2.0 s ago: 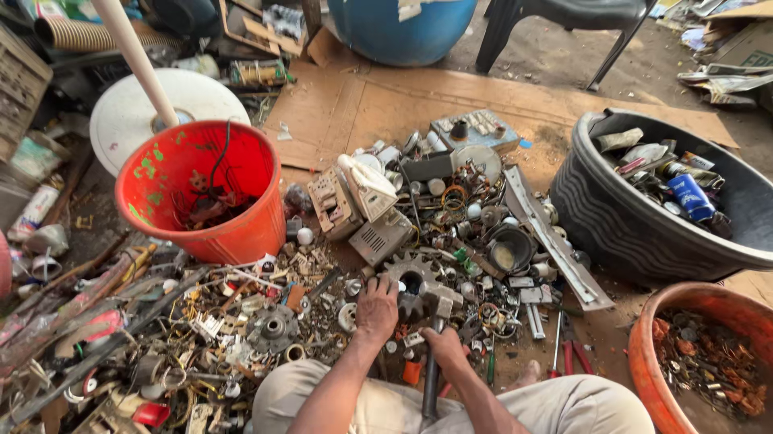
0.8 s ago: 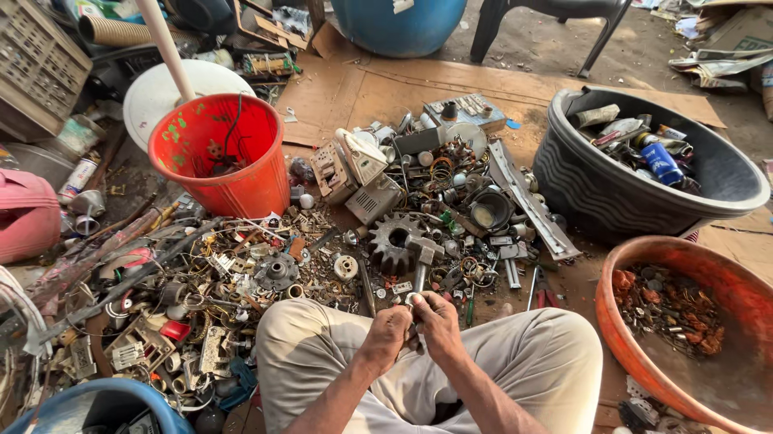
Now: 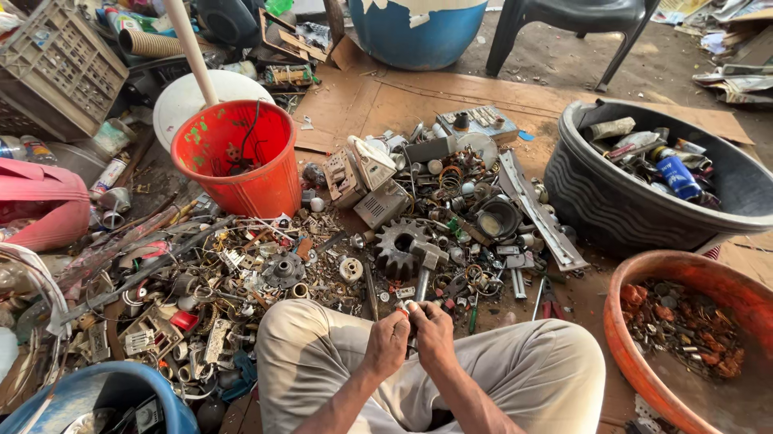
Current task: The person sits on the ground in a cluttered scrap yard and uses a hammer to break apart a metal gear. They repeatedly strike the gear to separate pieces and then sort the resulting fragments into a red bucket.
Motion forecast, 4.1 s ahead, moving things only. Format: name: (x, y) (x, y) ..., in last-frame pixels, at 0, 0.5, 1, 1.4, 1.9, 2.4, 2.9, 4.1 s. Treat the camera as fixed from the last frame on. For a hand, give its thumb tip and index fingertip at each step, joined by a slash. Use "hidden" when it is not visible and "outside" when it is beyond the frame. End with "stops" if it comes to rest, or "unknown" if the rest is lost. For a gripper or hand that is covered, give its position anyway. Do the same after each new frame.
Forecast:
small round metal cap piece: (407, 309) (468, 270) (431, 271) hidden hidden hidden hidden hidden
small metal fitting with stem: hidden hidden hidden hidden hidden (435, 186) (475, 229) (433, 271)
left hand: (405, 316)/(404, 329) (388, 328)/(385, 334) (382, 281)/(373, 268) (350, 263)/(348, 265) (361, 263)/(355, 260) (362, 264)/(360, 262) (363, 256)/(360, 253) (385, 252)/(388, 256)
right hand: (412, 304)/(407, 310) (469, 262)/(463, 266) (434, 269)/(431, 273) (550, 185)/(543, 187) (424, 241)/(428, 243) (433, 182)/(429, 187) (483, 225)/(474, 231) (438, 282)/(439, 277)

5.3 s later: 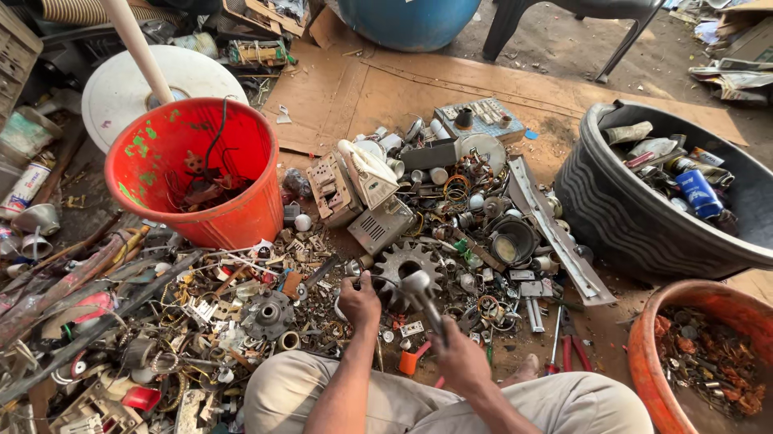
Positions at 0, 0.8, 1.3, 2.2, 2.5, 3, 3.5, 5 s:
steel hammer: (430, 311) (473, 295) (432, 279) (425, 311) (432, 292) (431, 305) (449, 306) (539, 292)
right hand: (432, 337)/(441, 324) (461, 327)/(470, 311) (431, 311)/(437, 300) (426, 336)/(436, 321) (431, 323)/(441, 311) (437, 336)/(443, 324) (443, 337)/(459, 321) (479, 319)/(476, 319)

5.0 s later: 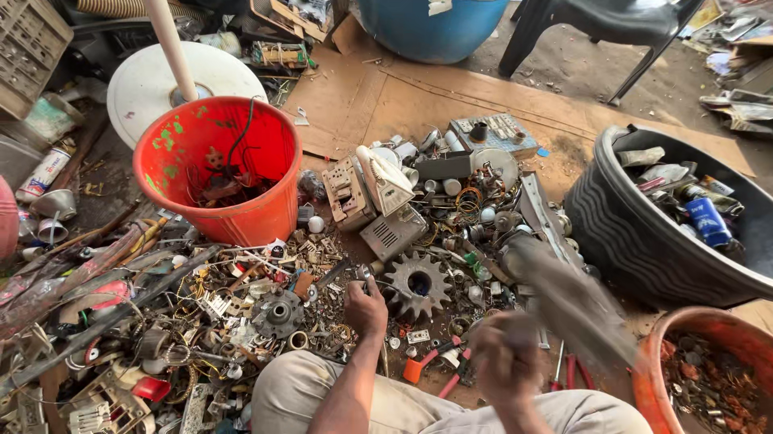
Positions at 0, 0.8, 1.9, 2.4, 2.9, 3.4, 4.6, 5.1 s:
steel hammer: (550, 307) (494, 326) (501, 285) (421, 304) (415, 322) (458, 319) (446, 348) (446, 348)
small metal fitting with stem: (394, 287) (392, 289) (390, 287) (389, 289) (386, 287) (383, 286) (455, 390) (406, 324)
left hand: (371, 278)/(365, 287) (368, 282)/(361, 291) (371, 279)/(364, 288) (368, 281)/(361, 290) (368, 283)/(361, 293) (357, 281)/(358, 292) (470, 408)/(451, 372) (402, 328)/(399, 328)
right hand: (491, 329)/(488, 329) (456, 339)/(460, 333) (463, 315)/(465, 316) (421, 332)/(429, 339) (414, 343)/(425, 353) (446, 343)/(450, 356) (448, 396)/(438, 385) (440, 357)/(440, 355)

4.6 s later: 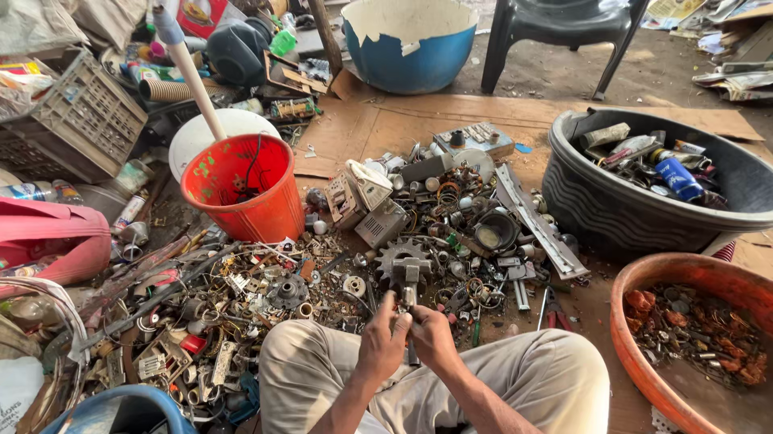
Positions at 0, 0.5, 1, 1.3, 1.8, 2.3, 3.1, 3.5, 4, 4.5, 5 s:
steel hammer: (409, 295) (409, 295) (406, 281) (409, 246) (406, 233) (396, 255) (418, 293) stops
small metal fitting with stem: (403, 311) (381, 282) (385, 276) (389, 284) (389, 280) (389, 284) (388, 290) (376, 308) (389, 308) (385, 317) (374, 319)
thin black cable: hidden hidden hidden hidden hidden hidden (321, 276) (322, 293) hidden hidden hidden
left hand: (407, 314)/(397, 295) (377, 285)/(376, 287) (382, 276)/(383, 287) (386, 280)/(382, 291) (383, 280)/(388, 285) (384, 283)/(385, 290) (383, 293)/(386, 294) (366, 314)/(369, 316) (357, 317)/(359, 318) (365, 320)/(365, 316) (370, 315)/(372, 313)
right hand: (402, 320)/(395, 314) (414, 310)/(417, 311) (410, 288)/(403, 303) (415, 276)/(410, 273) (410, 263)/(418, 266) (402, 281)/(413, 281) (407, 295)/(420, 273) (429, 284)/(422, 280) (401, 307)/(390, 295) (401, 309)/(392, 301) (395, 313)/(387, 300)

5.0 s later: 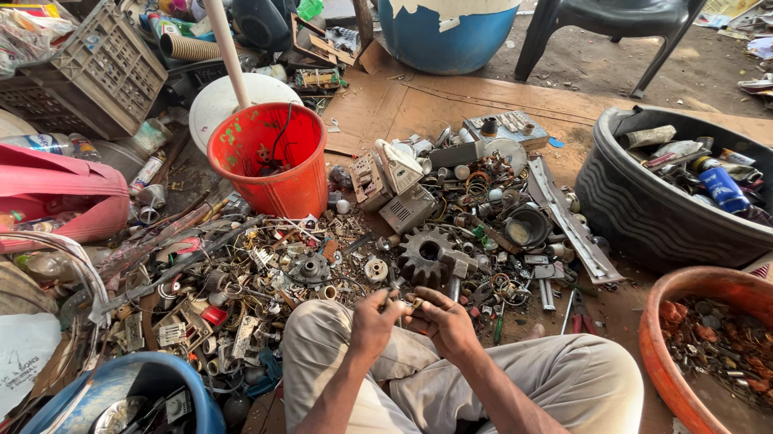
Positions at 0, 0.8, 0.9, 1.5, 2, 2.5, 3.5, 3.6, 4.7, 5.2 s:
small metal fitting with stem: (403, 307) (387, 301) (387, 304) (401, 306) (403, 310) (398, 314) (421, 290) (420, 292) (407, 296) (390, 283)
left hand: (401, 303)/(403, 301) (387, 303)/(394, 306) (386, 306)/(393, 311) (401, 312)/(398, 300) (398, 308)/(400, 320) (399, 317)/(394, 318) (383, 334)/(377, 317) (399, 331)/(391, 312) (405, 301)/(404, 292) (393, 285)/(391, 274)
right hand: (426, 303)/(417, 288) (422, 297)/(430, 277) (417, 291)/(424, 268) (405, 310)/(404, 307) (408, 309)/(407, 311) (403, 311)/(401, 306) (429, 290)/(421, 284) (427, 293)/(420, 288) (427, 297)/(426, 284) (468, 324)/(469, 324)

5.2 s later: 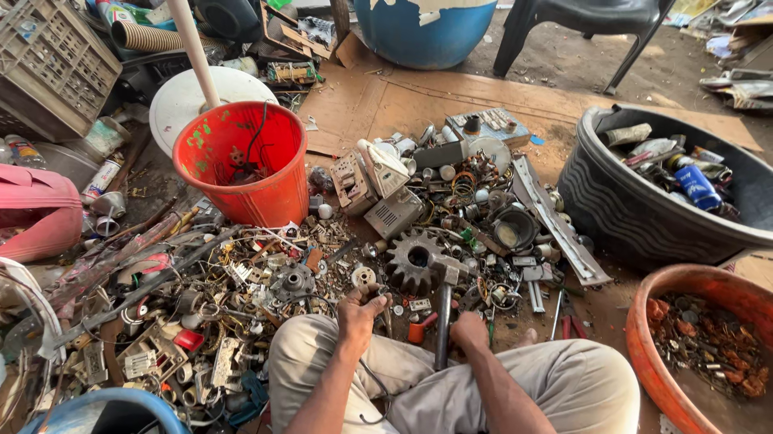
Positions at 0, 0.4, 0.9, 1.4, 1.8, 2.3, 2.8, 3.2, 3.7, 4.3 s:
red-handled pliers: (440, 325) (439, 328) (452, 323) (436, 322) (395, 329) (395, 324) (393, 327) (388, 340) (396, 326) (394, 328)
left hand: (382, 296)/(380, 284) (386, 297)/(381, 286) (384, 294)/(378, 285) (375, 290)/(375, 280) (372, 293)/(371, 284) (374, 294)/(372, 286) (369, 291)/(377, 283) (359, 295)/(375, 295) (357, 290)/(364, 284) (368, 297)/(374, 289)
right hand: (458, 329)/(458, 328) (446, 327)/(446, 315) (463, 307)/(460, 316) (435, 354)/(428, 336) (399, 364)/(390, 357) (400, 362)/(405, 359) (406, 366)/(401, 348) (402, 375)/(392, 344) (407, 370)/(398, 328) (404, 372)/(397, 340)

